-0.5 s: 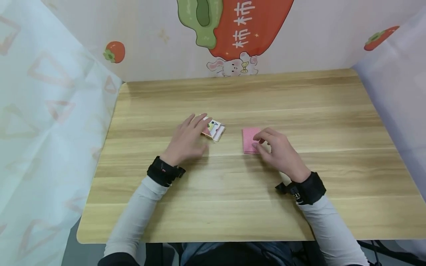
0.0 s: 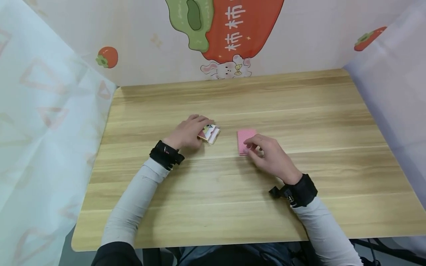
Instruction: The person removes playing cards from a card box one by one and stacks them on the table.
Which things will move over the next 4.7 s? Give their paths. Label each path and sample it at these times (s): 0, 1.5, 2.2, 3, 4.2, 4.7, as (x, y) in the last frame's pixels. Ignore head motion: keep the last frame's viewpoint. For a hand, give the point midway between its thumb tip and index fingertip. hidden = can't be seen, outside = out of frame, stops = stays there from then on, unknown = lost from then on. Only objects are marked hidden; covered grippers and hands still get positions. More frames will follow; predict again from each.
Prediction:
playing card box: (207, 133) (211, 149) (215, 156) (221, 162) (211, 158) (211, 158)
pink-backed playing card: hidden hidden hidden hidden (236, 149) (245, 135)
left hand: (203, 131) (213, 150) (220, 157) (224, 163) (212, 159) (212, 160)
right hand: (242, 150) (228, 153) (227, 155) (230, 158) (245, 141) (249, 126)

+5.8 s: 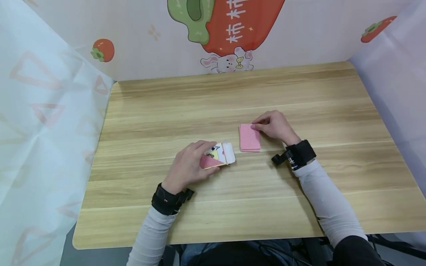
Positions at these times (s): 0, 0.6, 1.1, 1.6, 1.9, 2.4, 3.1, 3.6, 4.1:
pink-backed playing card: hidden hidden hidden hidden hidden hidden (233, 150) (237, 141) (252, 135)
right hand: (250, 126) (249, 126) (239, 130) (226, 153) (225, 154) (227, 155) (235, 147) (245, 136) (252, 123)

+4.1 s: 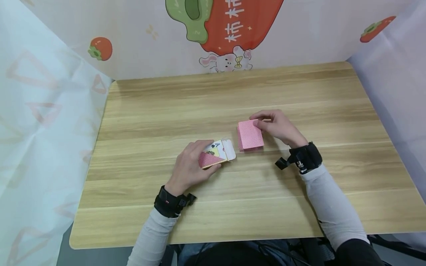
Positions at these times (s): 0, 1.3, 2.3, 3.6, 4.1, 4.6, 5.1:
right hand: (250, 122) (249, 126) (250, 127) (229, 146) (225, 150) (225, 149) (230, 147)

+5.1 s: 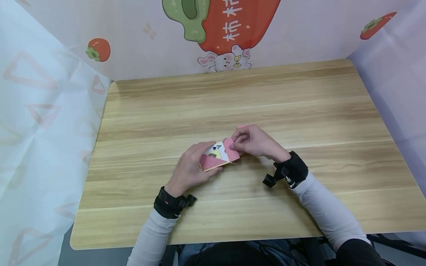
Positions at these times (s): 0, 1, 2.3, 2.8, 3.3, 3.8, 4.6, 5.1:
pink-backed playing card: (231, 149) (234, 142) (250, 134) (248, 136) stops
right hand: (229, 147) (240, 139) (251, 122) (249, 125) stops

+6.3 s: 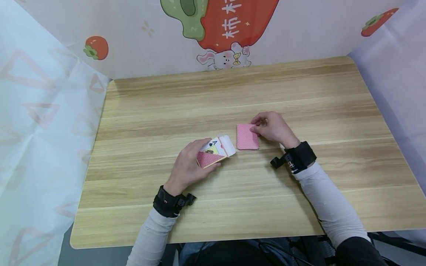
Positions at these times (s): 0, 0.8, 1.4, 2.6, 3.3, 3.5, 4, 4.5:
pink-backed playing card: hidden hidden hidden (228, 149) (232, 140) (239, 136) (250, 133) (247, 136)
right hand: (249, 127) (241, 129) (226, 149) (229, 148) (242, 133) (246, 125) (252, 122) (249, 125)

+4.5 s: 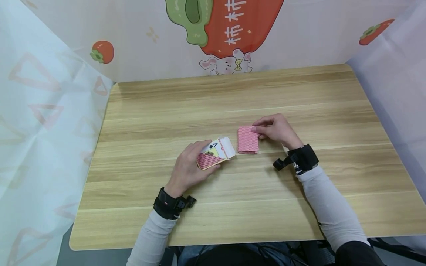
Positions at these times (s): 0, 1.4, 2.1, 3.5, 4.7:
left hand: (212, 155) (212, 155) (213, 155) (217, 163) (213, 158)
right hand: (250, 128) (251, 130) (251, 128) (227, 154) (234, 145)

